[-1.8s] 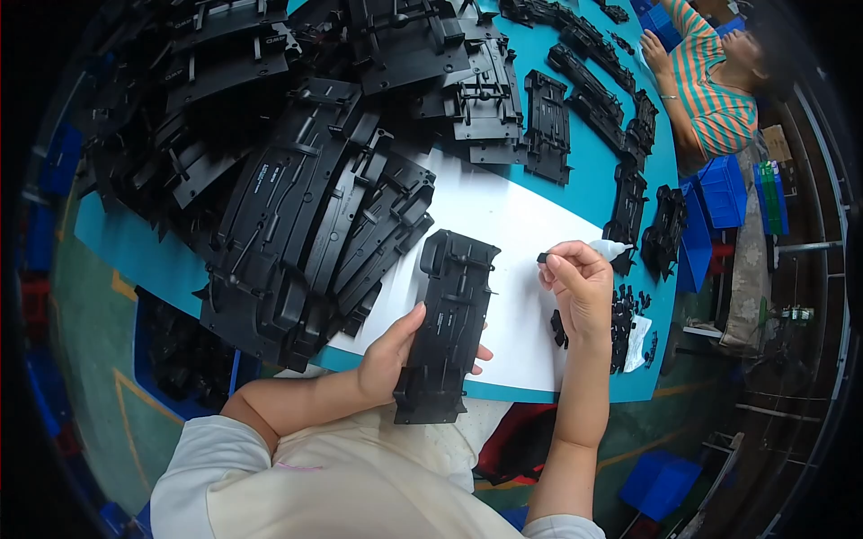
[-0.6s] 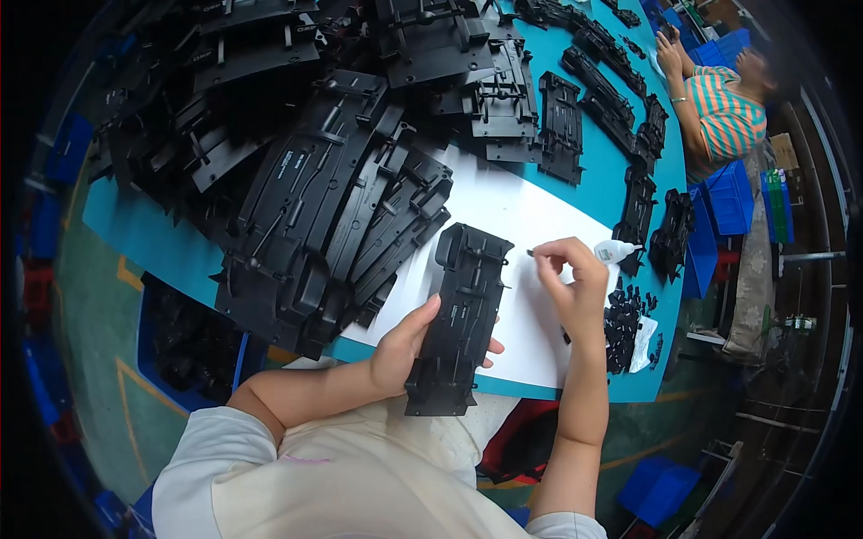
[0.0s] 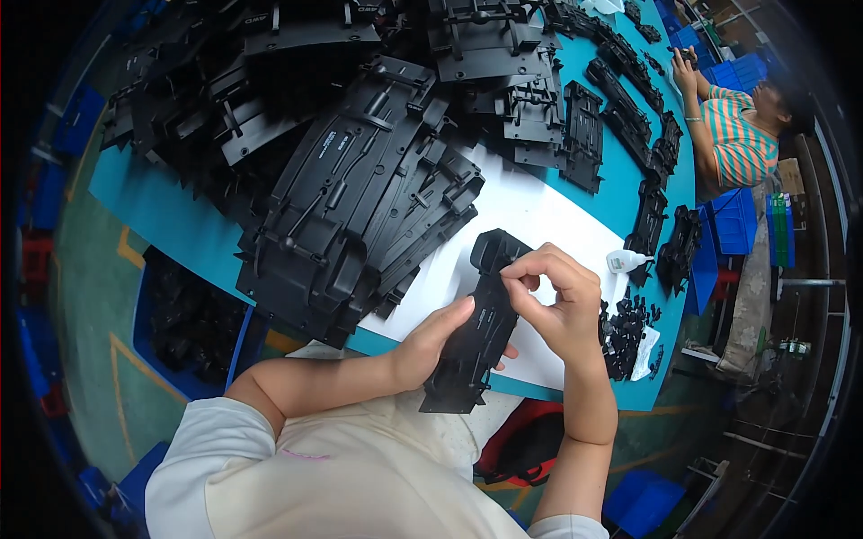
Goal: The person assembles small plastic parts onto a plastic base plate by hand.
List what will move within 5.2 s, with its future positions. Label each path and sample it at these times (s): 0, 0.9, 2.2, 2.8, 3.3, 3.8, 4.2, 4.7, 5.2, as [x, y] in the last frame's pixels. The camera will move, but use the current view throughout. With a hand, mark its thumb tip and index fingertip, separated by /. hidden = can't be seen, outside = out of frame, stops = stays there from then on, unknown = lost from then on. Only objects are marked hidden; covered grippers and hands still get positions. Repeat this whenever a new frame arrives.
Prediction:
black plastic chassis base plate: [479, 323] [480, 326] [478, 329] [478, 330] [474, 321] [687, 321] [673, 249] [672, 246] hidden
left hand: [467, 294]/[507, 315] [476, 301]/[509, 323] [477, 306]/[509, 329] [474, 307]/[506, 335] [441, 295]/[487, 306] [467, 334]/[497, 317] [467, 357]/[488, 339] [469, 362]/[490, 352] [467, 365]/[489, 359]
right hand: [513, 283]/[512, 275] [514, 287]/[514, 278] [513, 297]/[520, 293] [506, 299]/[515, 292] [515, 351]/[528, 322] [670, 344]/[680, 332] [684, 259]/[683, 255] [685, 215]/[691, 205] [636, 177]/[655, 145]

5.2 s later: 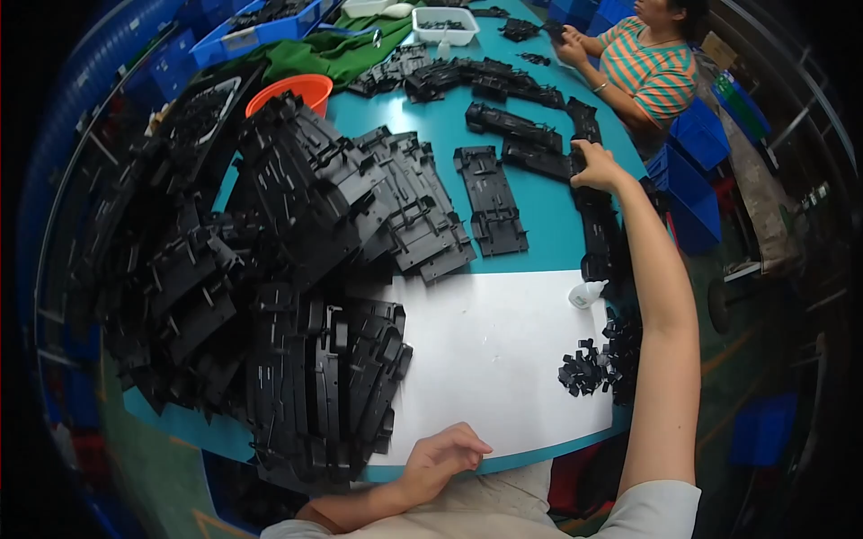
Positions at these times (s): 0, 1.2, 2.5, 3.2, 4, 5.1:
black plastic chassis base plate: [541, 160] [500, 401] [475, 421] [456, 433] [454, 425] [449, 431]
small black plastic clip: hidden hidden hidden hidden [594, 334] [503, 316]
left hand: [471, 461]/[486, 449] [478, 452]/[479, 409] [475, 428]/[491, 419] [434, 424]/[475, 389] [400, 414]/[482, 410] [410, 415]/[486, 418]
right hand: [572, 186]/[573, 142] [549, 428]/[575, 345] [559, 417]/[547, 378] [502, 488]/[487, 482] [599, 345]/[598, 339] [514, 319]/[508, 313]

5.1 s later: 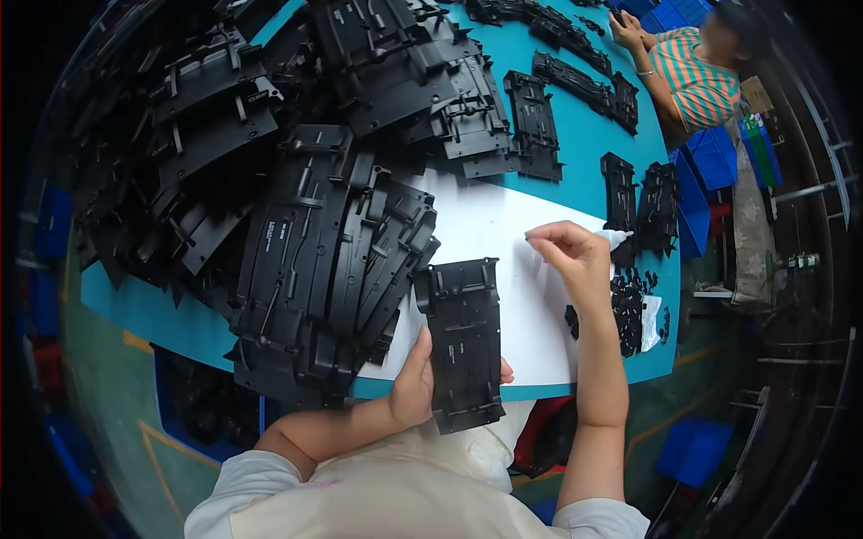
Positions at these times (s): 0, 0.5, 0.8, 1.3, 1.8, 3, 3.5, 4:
small black plastic clip: [527, 239] [517, 253] [513, 253] [514, 255] [514, 257] [524, 260] [517, 260] [518, 265]
right hand: [537, 244]/[533, 238] [530, 257]/[528, 249] [525, 257]/[525, 253] [525, 261]/[525, 254] [524, 262]/[523, 255] [536, 260]/[532, 255] [528, 264]/[524, 255] [529, 266]/[524, 259]

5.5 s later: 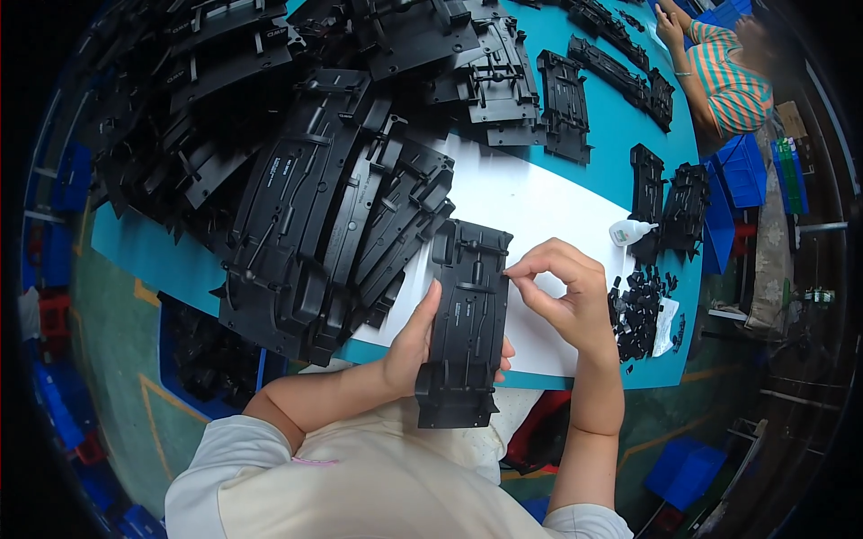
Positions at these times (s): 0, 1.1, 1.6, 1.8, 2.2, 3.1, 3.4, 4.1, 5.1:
small black plastic clip: hidden hidden hidden hidden hidden [633, 275] [620, 263] [576, 227] [538, 235]
left hand: [429, 279]/[505, 313] [411, 285]/[491, 328] [411, 276]/[488, 289] [412, 277]/[489, 287] [414, 274]/[493, 287] [422, 272]/[501, 286] [415, 281]/[489, 293] [412, 272]/[492, 284] [432, 284]/[507, 301]
right hand: [523, 281]/[517, 271] [508, 293]/[505, 286] [609, 286]/[612, 278] [642, 284]/[647, 278] [635, 284]/[640, 281] [634, 281]/[640, 282] [596, 282]/[600, 278] [584, 233]/[584, 232] [549, 237]/[545, 228]

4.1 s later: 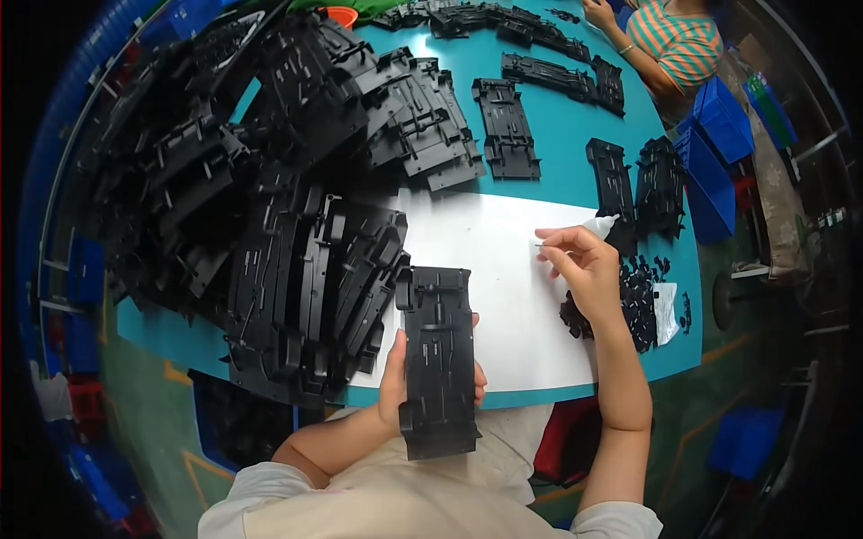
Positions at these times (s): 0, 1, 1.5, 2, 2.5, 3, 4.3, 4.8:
small black plastic clip: [538, 245] [503, 263] [493, 265] [494, 266] [498, 270] [500, 266] stops
left hand: [388, 325]/[469, 320] [407, 332]/[484, 332] [406, 332]/[484, 333] [391, 332]/[473, 332] [396, 333]/[478, 332] [406, 333]/[489, 335] stops
right hand: [547, 249]/[547, 249] [514, 262]/[507, 256] [510, 269]/[507, 263] [505, 271]/[503, 265] [510, 272]/[506, 267] [515, 267]/[509, 260] [513, 260]/[505, 250] [509, 261]/[501, 251]

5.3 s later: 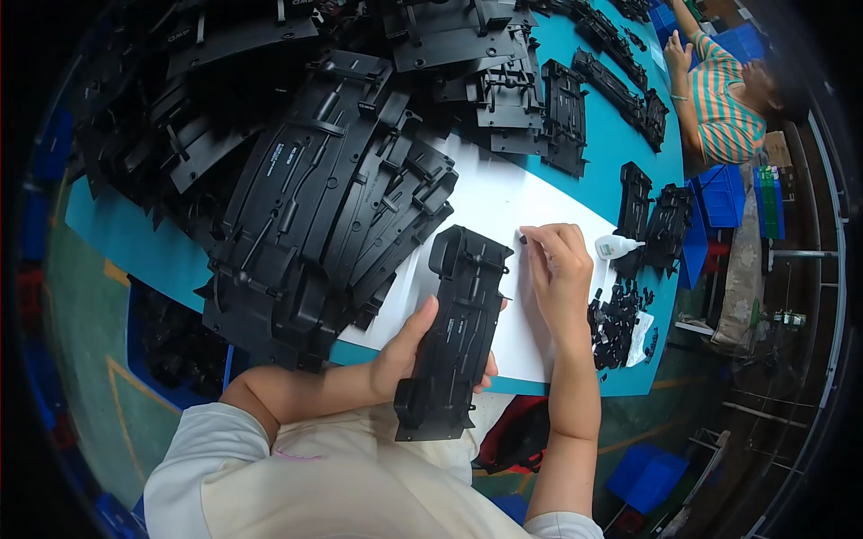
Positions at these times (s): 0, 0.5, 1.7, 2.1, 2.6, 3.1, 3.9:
black plastic chassis base plate: [453, 333] [452, 332] [456, 341] [461, 347] [460, 352] [463, 348] [633, 313]
small black plastic clip: [523, 240] [540, 236] hidden [476, 298] [477, 298] hidden hidden
left hand: [426, 286]/[497, 305] [423, 287]/[493, 305] [444, 297]/[496, 345] [453, 309]/[489, 369] [462, 314]/[489, 373] [458, 308]/[492, 366] [533, 363]/[555, 331]
right hand: [533, 243]/[526, 231] [548, 242]/[546, 232] unknown

